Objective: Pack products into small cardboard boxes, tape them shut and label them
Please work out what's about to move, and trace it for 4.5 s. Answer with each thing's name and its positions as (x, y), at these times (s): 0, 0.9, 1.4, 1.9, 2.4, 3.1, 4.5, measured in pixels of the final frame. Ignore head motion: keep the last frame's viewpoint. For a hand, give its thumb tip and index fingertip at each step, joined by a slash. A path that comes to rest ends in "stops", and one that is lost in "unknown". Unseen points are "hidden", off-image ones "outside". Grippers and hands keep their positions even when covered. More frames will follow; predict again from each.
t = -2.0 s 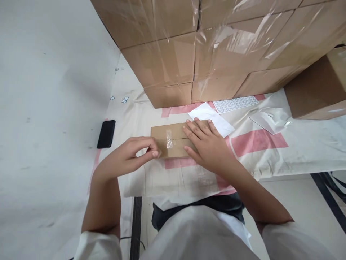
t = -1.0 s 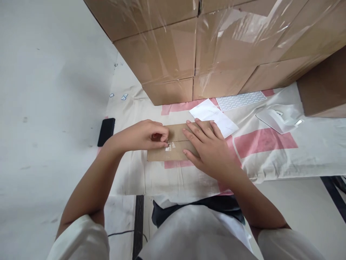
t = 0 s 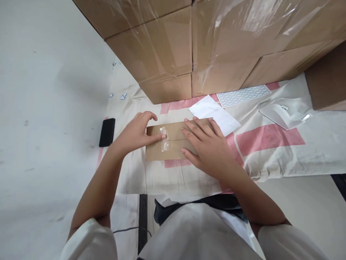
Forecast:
small brown cardboard box: (178, 140) (177, 140) (185, 143) stops
white sheet of label stickers: (215, 114) (210, 116) (211, 117) (240, 141) (246, 156) (258, 142) (253, 132)
left hand: (166, 135)/(156, 124) (157, 133)/(153, 125) (175, 139)/(176, 133) (261, 190)/(248, 172) (242, 156)/(235, 158) (249, 171)/(248, 162) (239, 163)/(239, 167)
right hand: (183, 147)/(180, 131) (227, 124)/(233, 113) (227, 128)/(230, 121) (250, 164)/(256, 163) (275, 173)/(275, 163) (257, 168)/(260, 160) (252, 158)/(256, 148)

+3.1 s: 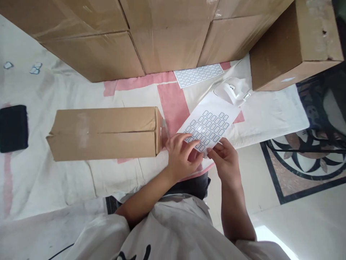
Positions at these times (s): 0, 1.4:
white sheet of label stickers: (210, 123) (205, 113)
left hand: (202, 151)/(200, 143) (193, 145)/(193, 149)
right hand: (207, 148)/(211, 140) (205, 139)/(209, 129)

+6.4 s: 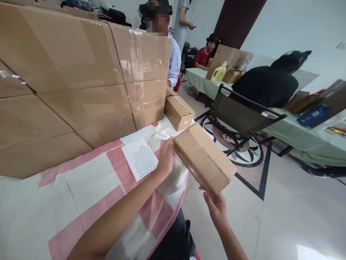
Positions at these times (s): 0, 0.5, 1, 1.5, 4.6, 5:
small brown cardboard box: (204, 159) (201, 140) (195, 137) (182, 118) (173, 115) (173, 115)
red snack packet: hidden hidden hidden hidden (60, 217) (78, 235)
right hand: (205, 191)/(203, 184) (202, 158)/(230, 143) (198, 149)/(203, 136) (188, 127)/(191, 117) outside/(79, 245) outside/(92, 235)

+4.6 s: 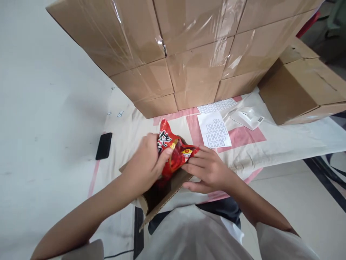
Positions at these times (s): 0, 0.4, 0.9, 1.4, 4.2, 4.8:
small brown cardboard box: (159, 186) (167, 179) (162, 177) (164, 167) hidden hidden
red snack packet: (173, 150) (173, 164) (164, 172) (164, 172) hidden hidden
left hand: (164, 148)/(157, 144) (172, 164)/(161, 155) unknown
right hand: (181, 185)/(183, 172) (188, 193)/(190, 172) (187, 176)/(183, 160) (184, 168)/(190, 150) (261, 120)/(267, 126) (259, 121)/(268, 125)

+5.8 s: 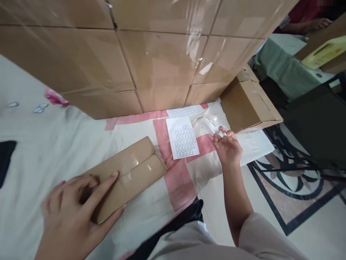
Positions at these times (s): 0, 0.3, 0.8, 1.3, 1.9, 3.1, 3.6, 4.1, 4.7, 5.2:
white sheet of label stickers: (182, 137) (182, 137) (182, 137) (182, 137) (182, 137) (181, 136) (187, 165) (193, 189) (194, 145) (190, 135)
small brown cardboard box: hidden (118, 183) (86, 225) (105, 206) (115, 192) (113, 196) stops
strip of clear tape: (216, 135) (167, 173) outside (43, 248) (81, 192) (91, 195) stops
small white label sticker: hidden hidden hidden hidden hidden hidden hidden (196, 210) (179, 204) (193, 180)
right hand: (226, 137)/(227, 141) (178, 192)/(181, 185) outside/(111, 257) (116, 181)/(113, 159) (117, 181)/(115, 159) (184, 143)/(194, 135) (197, 176)/(197, 173) (202, 222)/(194, 219) (217, 164)/(213, 155) (193, 183)/(189, 180)

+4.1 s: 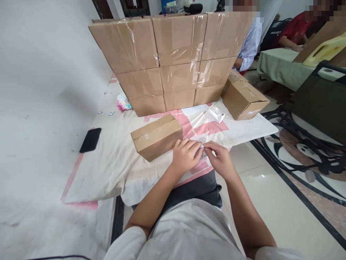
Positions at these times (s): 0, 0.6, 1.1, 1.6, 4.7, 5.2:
white sheet of label stickers: (202, 147) (203, 128) (199, 122) stops
small brown cardboard box: (157, 136) (157, 136) (157, 136) (151, 132) (220, 94) (220, 94)
small open cardboard box: hidden hidden hidden hidden (126, 82) (47, 67)
pink and turquoise packet: (123, 103) (123, 103) (123, 103) (123, 103) (131, 104) (66, 126)
small white label sticker: (202, 146) (191, 139) (200, 136) (176, 134) hidden hidden
left hand: (201, 147)/(202, 146) (188, 140)/(191, 142) (186, 140)/(182, 138) (158, 139)/(152, 125) (129, 97)/(124, 95) (50, 120)/(68, 115)
right hand: (206, 148)/(201, 149) (218, 131)/(215, 128) (200, 136)/(198, 138) (179, 136)/(175, 134) (118, 90)/(120, 79) (108, 88)/(73, 79)

